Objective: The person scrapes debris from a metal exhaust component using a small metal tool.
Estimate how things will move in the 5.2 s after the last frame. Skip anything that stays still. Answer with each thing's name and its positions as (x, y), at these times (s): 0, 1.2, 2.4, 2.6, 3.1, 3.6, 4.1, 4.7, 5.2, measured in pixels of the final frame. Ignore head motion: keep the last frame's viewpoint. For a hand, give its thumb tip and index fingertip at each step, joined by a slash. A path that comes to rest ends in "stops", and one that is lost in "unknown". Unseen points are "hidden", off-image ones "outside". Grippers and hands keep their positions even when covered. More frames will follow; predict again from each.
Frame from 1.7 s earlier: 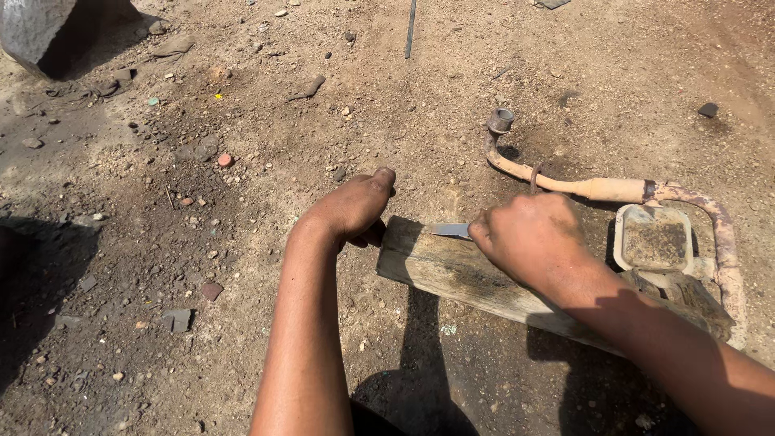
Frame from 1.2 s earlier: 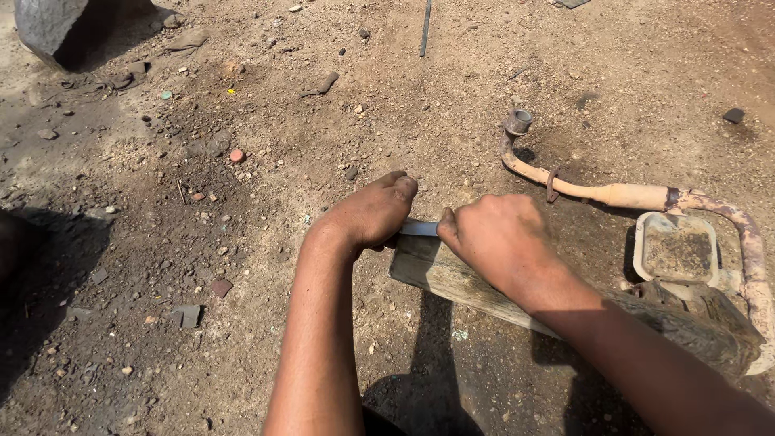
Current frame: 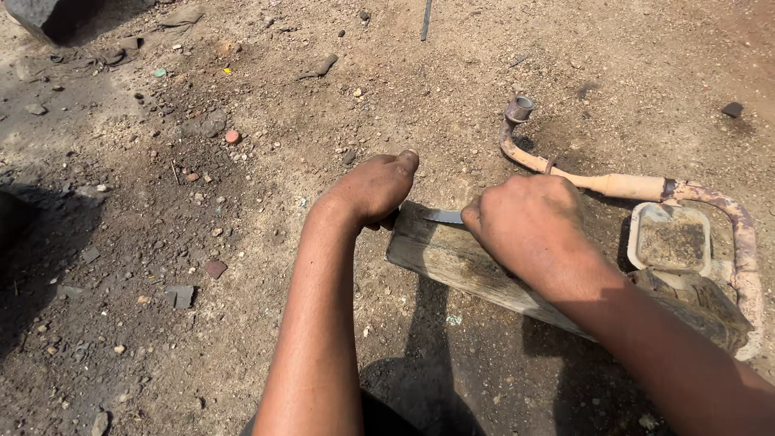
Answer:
small flat metal scraper: (447, 217) (476, 237) (461, 229) (456, 227) (456, 236) (455, 230) (454, 227) (482, 259) (478, 254)
grimy grey exhaust muffler: (542, 285) (540, 287) (550, 288) (556, 290) (548, 295) (556, 293) (545, 294) (559, 292) (567, 290)
left hand: (412, 148)/(406, 176) (410, 148)/(403, 183) (411, 147)/(403, 175) (414, 144)/(407, 175) (396, 148)/(398, 177) (412, 149)/(405, 165) (410, 154)/(398, 173) (405, 149)/(395, 173) (407, 148)/(400, 171)
right hand: (472, 216)/(500, 227) (491, 251)/(504, 224) (486, 249)/(477, 223) (481, 244)/(481, 230) (482, 256)/(468, 235) (484, 254)/(468, 231) (490, 259)/(474, 231) (498, 286)/(488, 262) (510, 286)/(477, 254)

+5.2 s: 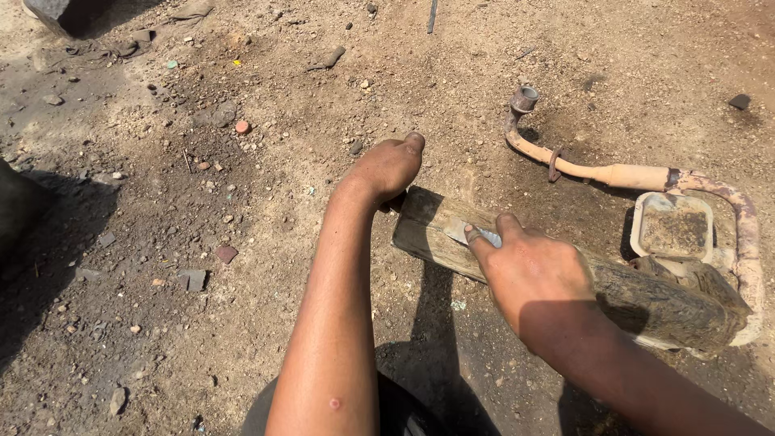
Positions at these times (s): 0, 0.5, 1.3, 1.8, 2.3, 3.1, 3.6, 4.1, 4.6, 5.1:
small flat metal scraper: (483, 236) (467, 241) (436, 249) (485, 185) (544, 285) (513, 244) (542, 243) (522, 231) (510, 224) (498, 241)
grimy grey exhaust muffler: (569, 274) (568, 280) (570, 292) (548, 273) (557, 275) (548, 278) (551, 277) (551, 279) (547, 281) (532, 293)
left hand: (418, 133)/(410, 157) (421, 135)/(413, 162) (423, 138)/(416, 165) (412, 131)/(403, 159) (427, 161)/(410, 166) (429, 161)/(421, 174) (430, 161)/(422, 175) (430, 163)/(423, 179) (428, 162)/(419, 172) (390, 170)/(398, 181)
right hand: (514, 267)/(482, 237) (485, 269)/(470, 246) (441, 276)/(432, 255) (510, 213)/(488, 187) (574, 320)/(563, 293) (535, 257)/(544, 248) (552, 254)/(561, 249) (545, 244)/(550, 236) (528, 231)/(537, 210) (509, 250)/(510, 237)

